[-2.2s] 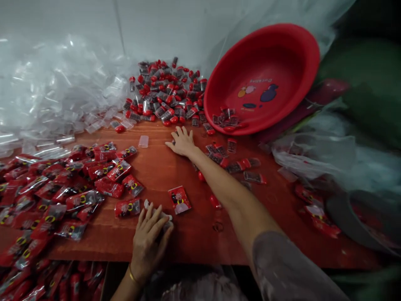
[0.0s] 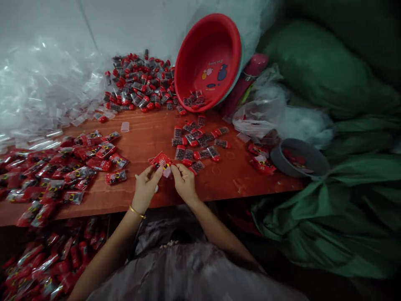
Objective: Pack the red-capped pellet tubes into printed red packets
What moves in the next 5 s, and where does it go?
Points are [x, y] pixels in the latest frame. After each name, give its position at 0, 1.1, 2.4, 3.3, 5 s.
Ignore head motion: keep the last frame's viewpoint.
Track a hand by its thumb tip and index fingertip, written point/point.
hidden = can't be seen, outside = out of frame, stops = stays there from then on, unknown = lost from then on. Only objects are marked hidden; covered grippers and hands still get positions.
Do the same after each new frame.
printed red packet: [163, 162] [170, 174] [171, 170] [160, 171] hidden
printed red packet: hidden [157, 164] [157, 164] hidden [165, 164]
red-capped pellet tube: [197, 167] [192, 186] [185, 176] hidden hidden
right hand: [172, 165]/[170, 175] [193, 187]/[194, 184] [183, 178]/[185, 179] [161, 179]/[172, 180] [173, 167]/[172, 176]

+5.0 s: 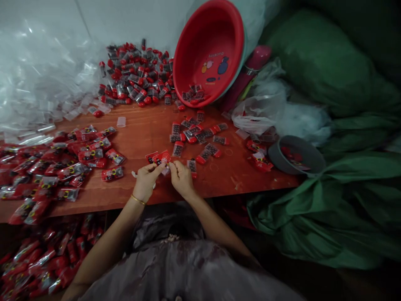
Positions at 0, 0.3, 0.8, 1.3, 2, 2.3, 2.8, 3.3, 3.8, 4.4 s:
printed red packet: [162, 161] [163, 159] [167, 166] [173, 168] [171, 163] [171, 165] [150, 162] [117, 176] stops
red-capped pellet tube: [192, 168] [191, 170] [190, 174] [188, 181] [185, 174] [180, 172] hidden hidden hidden hidden
left hand: [168, 164]/[165, 169] [164, 162]/[161, 165] [169, 164]/[165, 167] [173, 166]/[170, 171] [179, 169]/[176, 172] [179, 166]/[178, 167] [161, 164]/[159, 168] [91, 150]/[112, 153] [158, 163]/[160, 159] [157, 160]/[158, 157]
right hand: [170, 164]/[169, 173] [185, 164]/[177, 162] [193, 178]/[188, 170] [186, 188]/[190, 177] [182, 177]/[185, 169] [176, 173]/[177, 165] [162, 167]/[161, 167] [188, 156]/[189, 152] [179, 167]/[178, 164] [162, 164]/[166, 162]

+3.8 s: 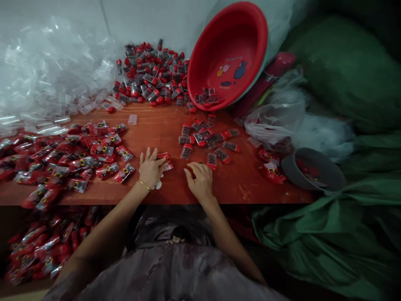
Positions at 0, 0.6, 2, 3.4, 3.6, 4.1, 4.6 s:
printed red packet: [165, 161] [165, 160] [177, 145] [186, 164] [187, 161] [182, 161] [183, 169]
left hand: [166, 163]/[167, 159] [165, 160]/[166, 157] [174, 150]/[172, 155] [187, 165]/[180, 166] [189, 163]/[183, 163] [182, 161]/[179, 163] [185, 167]/[182, 169]
right hand: [187, 169]/[185, 166] [170, 165]/[174, 162] [179, 149]/[180, 159] [188, 165]/[185, 171] [188, 165]/[189, 175] [218, 162]/[205, 155] [192, 170]/[189, 176]

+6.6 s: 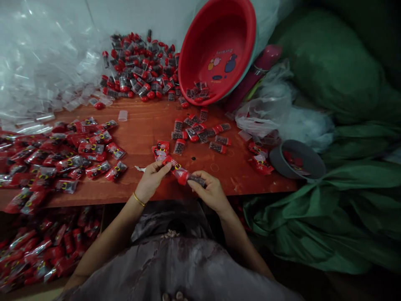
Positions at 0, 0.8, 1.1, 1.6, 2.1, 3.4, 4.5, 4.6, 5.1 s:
printed red packet: [176, 169] [172, 162] [169, 158] [172, 160] [150, 161] [97, 172] stops
printed red packet: [160, 150] [160, 150] [160, 150] [160, 150] [160, 150] [163, 148] [166, 159] stops
red-capped pellet tube: [192, 179] [184, 173] [180, 169] hidden hidden hidden hidden hidden hidden
red-capped pellet tube: [219, 148] [219, 148] [219, 148] [219, 148] [219, 148] [219, 148] [189, 169] [190, 169] [189, 178]
left hand: [175, 164]/[174, 166] [181, 168]/[179, 168] [177, 166]/[176, 168] [179, 169]/[181, 175] [157, 161]/[157, 167] [163, 153]/[165, 145] [166, 156]/[166, 159] [167, 156]/[167, 159] [169, 161]/[167, 162]
right hand: [188, 181]/[190, 181] [181, 171]/[179, 173] [179, 174]/[178, 174] [180, 171]/[180, 178] [160, 170]/[166, 178] [169, 155]/[169, 154] [187, 176]/[189, 164] [188, 174]/[197, 163] [194, 178]/[194, 176]

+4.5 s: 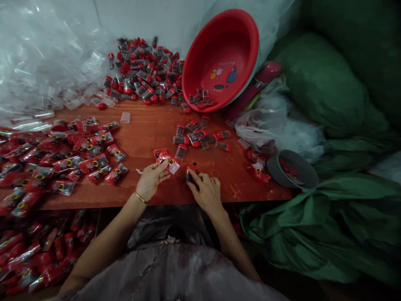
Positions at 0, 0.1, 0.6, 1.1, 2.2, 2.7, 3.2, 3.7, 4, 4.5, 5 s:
printed red packet: [169, 163] [170, 164] [171, 165] [177, 177] [180, 168] [175, 164] [167, 161] [167, 161] [162, 163] [176, 166] [152, 160]
red-capped pellet tube: [191, 174] [192, 174] [192, 183] [189, 195] [189, 180] [182, 174] hidden hidden hidden hidden hidden
left hand: [170, 161]/[168, 164] [171, 161]/[169, 164] [173, 166]/[170, 166] [177, 169]/[174, 174] [186, 175]/[184, 176] [182, 171]/[181, 171] [173, 165]/[176, 169] [171, 166]/[175, 174] [171, 166]/[175, 172] [188, 174]/[186, 180] [159, 160]/[158, 168]
right hand: [188, 182]/[190, 169] [189, 179]/[198, 169] [197, 184]/[196, 182] [195, 191]/[193, 193] [195, 179]/[191, 180] [185, 179]/[183, 179] [177, 174]/[178, 176] [179, 173]/[180, 174] [178, 175]/[178, 174] [187, 176]/[186, 177] [168, 162]/[168, 166]

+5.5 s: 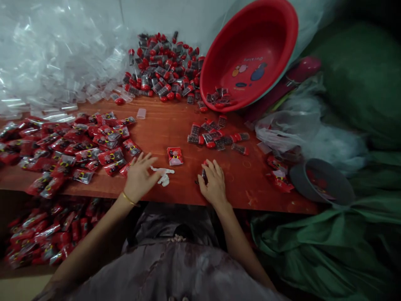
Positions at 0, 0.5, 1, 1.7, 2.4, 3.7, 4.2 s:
printed red packet: [175, 156] [175, 156] [178, 154] [174, 147] [193, 164] [196, 172] [195, 168]
red-capped pellet tube: [205, 174] [207, 176] [208, 175] [211, 177] [213, 173] [214, 170] [207, 180]
left hand: [164, 170]/[157, 159] [166, 175]/[166, 173] [179, 156]/[179, 150] [175, 149]/[175, 145] [195, 169]/[190, 170] [193, 168]/[185, 172] [189, 164]/[187, 167]
right hand: [200, 176]/[200, 166] [201, 176]/[202, 169] [202, 175]/[202, 168] [204, 174]/[205, 168] [194, 168]/[194, 180] [209, 173]/[204, 178] [214, 180]/[214, 182]

